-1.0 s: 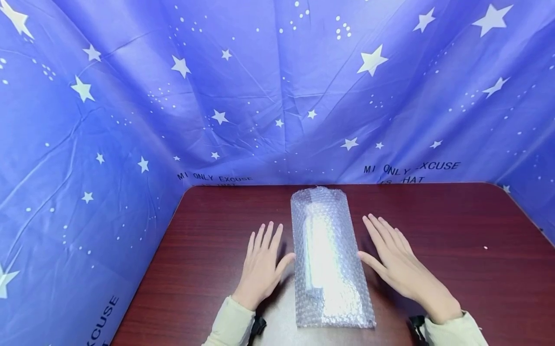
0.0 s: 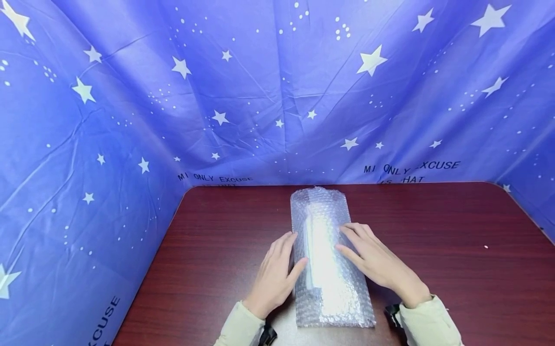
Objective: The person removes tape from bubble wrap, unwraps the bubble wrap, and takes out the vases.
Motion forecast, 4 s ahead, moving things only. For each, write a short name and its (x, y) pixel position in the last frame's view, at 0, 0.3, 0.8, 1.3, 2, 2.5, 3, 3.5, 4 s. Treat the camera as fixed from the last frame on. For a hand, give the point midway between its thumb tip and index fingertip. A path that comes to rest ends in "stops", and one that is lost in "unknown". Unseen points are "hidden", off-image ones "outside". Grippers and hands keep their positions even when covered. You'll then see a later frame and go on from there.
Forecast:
left hand: (308, 246) (313, 250) (316, 253) (317, 253) (317, 253) (317, 253) (316, 253) (316, 252) (320, 250)
right hand: (346, 237) (343, 239) (342, 245) (342, 247) (343, 249) (344, 249) (342, 247) (344, 249) (339, 249)

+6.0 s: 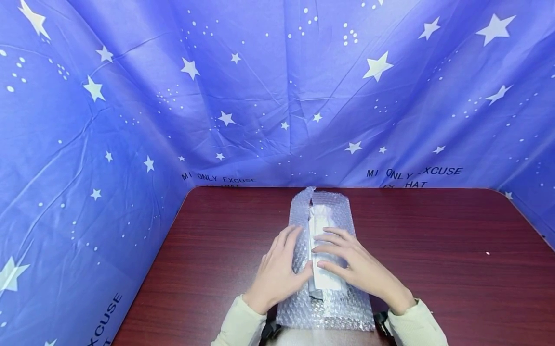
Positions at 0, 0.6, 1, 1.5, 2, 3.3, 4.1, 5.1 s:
left hand: (314, 244) (310, 242) (307, 241) (302, 239) (297, 239) (287, 241) (276, 242) (271, 246)
right hand: (323, 260) (323, 264) (327, 262) (334, 259) (339, 258) (365, 257) (383, 255) (400, 253)

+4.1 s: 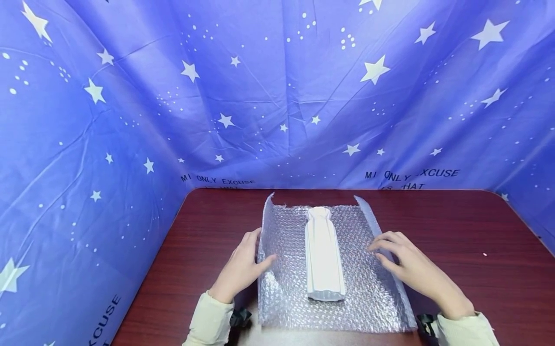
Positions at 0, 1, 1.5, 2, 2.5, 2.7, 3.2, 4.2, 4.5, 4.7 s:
left hand: (275, 243) (270, 247) (264, 250) (257, 252) (247, 249) (241, 246) (245, 240) (275, 237) (286, 236) (290, 234)
right hand: (382, 255) (398, 254) (405, 254) (413, 257) (419, 257) (423, 256) (426, 249) (398, 244) (389, 243) (382, 241)

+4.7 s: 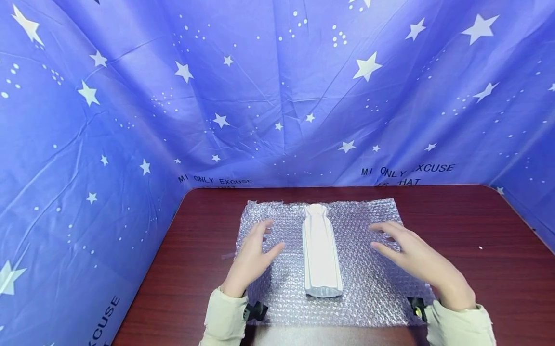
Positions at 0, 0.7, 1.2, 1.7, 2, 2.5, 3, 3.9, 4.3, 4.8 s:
left hand: (286, 232) (299, 230) (306, 235) (312, 238) (314, 239) (316, 239) (317, 239) (319, 240) (318, 239) (317, 235)
right hand: (377, 237) (350, 233) (343, 230) (338, 235) (338, 235) (337, 236) (336, 237) (336, 238) (338, 236) (338, 234)

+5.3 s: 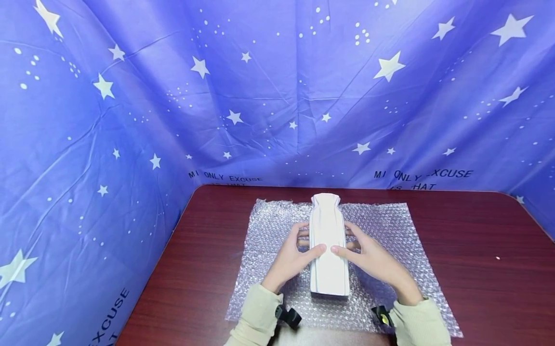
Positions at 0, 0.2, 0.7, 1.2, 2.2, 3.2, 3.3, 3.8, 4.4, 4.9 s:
white ribbed vase: (328, 248) (327, 247) (321, 243) (315, 238) (302, 224) (274, 211) (271, 210) (258, 207) (245, 205) (238, 207)
left hand: (324, 235) (323, 234) (318, 231) (314, 228) (302, 221) (272, 212) (269, 212) (257, 210) (244, 210) (237, 212)
right hand: (345, 233) (344, 232) (338, 231) (330, 231) (316, 221) (288, 210) (285, 209) (272, 206) (257, 205) (249, 207)

